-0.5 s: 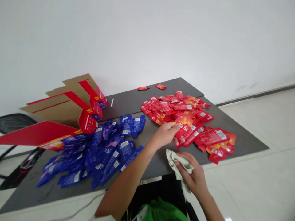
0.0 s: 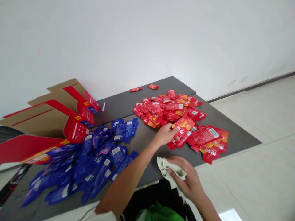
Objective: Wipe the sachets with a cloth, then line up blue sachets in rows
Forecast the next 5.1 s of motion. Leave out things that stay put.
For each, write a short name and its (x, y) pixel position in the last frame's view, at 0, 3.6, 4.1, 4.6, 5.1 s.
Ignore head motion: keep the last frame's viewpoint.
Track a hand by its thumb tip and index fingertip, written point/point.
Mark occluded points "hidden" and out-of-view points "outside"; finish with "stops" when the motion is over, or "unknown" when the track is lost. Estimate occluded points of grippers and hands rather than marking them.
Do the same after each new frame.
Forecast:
white cloth: (171, 170) hidden hidden (171, 165) (175, 160)
red sachet: (153, 87) (156, 88) (155, 78) (159, 83) (155, 167)
left hand: (177, 129)/(177, 131) (158, 89)/(157, 87) (155, 80)/(154, 79) (157, 77)/(156, 79) (155, 166)/(150, 151)

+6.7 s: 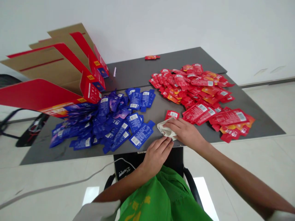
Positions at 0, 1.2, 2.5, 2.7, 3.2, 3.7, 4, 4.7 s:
white cloth: (166, 129) (169, 115) (195, 140) (195, 139) (167, 130) (166, 109) (164, 123) (191, 137)
red sachet: (172, 117) (169, 127) (170, 115) (167, 120) (166, 118) (167, 123) (165, 117) (168, 119)
left hand: (169, 150)/(174, 143) (170, 147)/(173, 143) (167, 122)/(165, 117) (166, 128)/(162, 115) (171, 149)/(174, 140) (169, 148)/(173, 140) (169, 147)/(173, 140) (174, 129)/(165, 118)
right hand: (171, 130)/(165, 125) (172, 116)/(166, 110) (193, 138)/(195, 132) (194, 137)/(195, 131) (171, 130)/(164, 124) (171, 111)/(163, 106) (169, 125)/(160, 121) (190, 137)/(193, 129)

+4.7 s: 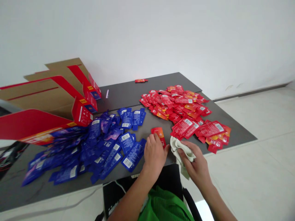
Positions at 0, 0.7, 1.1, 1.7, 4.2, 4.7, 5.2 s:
red sachet: (159, 135) (168, 127) (204, 126) (201, 123) hidden hidden (201, 123)
red sachet: (141, 80) (141, 80) (141, 80) (141, 80) (145, 80) (147, 70) (175, 73)
left hand: (166, 145)/(156, 135) (165, 129)/(165, 136) (201, 125)/(198, 130) (200, 122)/(197, 118) (146, 84)/(144, 82) (147, 72)/(145, 72) (170, 63)/(169, 71)

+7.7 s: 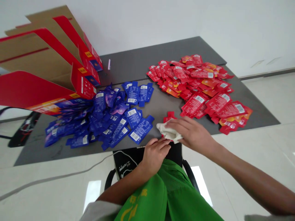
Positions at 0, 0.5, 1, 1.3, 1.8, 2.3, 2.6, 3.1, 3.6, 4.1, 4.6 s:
white cloth: (169, 131) (170, 107) (167, 120) (172, 107) (196, 138) (192, 138) stops
red sachet: (170, 119) (170, 128) (169, 132) (170, 128) (173, 130) (166, 123) (182, 111) (196, 96) (204, 100) (202, 100) (200, 101)
left hand: (168, 146)/(171, 148) (168, 146)/(170, 150) (169, 146)/(170, 150) (169, 141)/(172, 140) (178, 124)/(169, 113) (174, 119)/(170, 112) (189, 98)/(181, 102) (193, 84)/(183, 92) (198, 100)/(189, 102) (198, 101)/(191, 105) (192, 107)/(186, 107)
right hand: (174, 131)/(165, 124) (173, 110)/(169, 103) (170, 122)/(165, 115) (172, 109)/(171, 100) (196, 135)/(197, 129) (193, 135)/(193, 129) stops

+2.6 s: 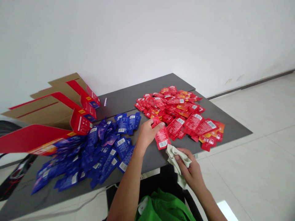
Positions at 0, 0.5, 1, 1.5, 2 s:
red sachet: (161, 134) (169, 121) (178, 122) stops
left hand: (163, 123)/(160, 127) (163, 113)/(160, 118) (173, 123)/(168, 125) (175, 124)/(170, 127) (172, 129)/(168, 129)

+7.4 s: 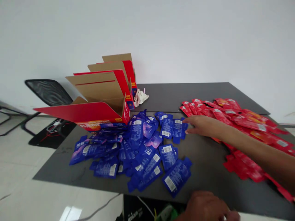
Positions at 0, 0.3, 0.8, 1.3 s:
right hand: (186, 130)/(182, 122) (180, 137)/(181, 122) (174, 130)/(180, 122) (178, 120)/(179, 117)

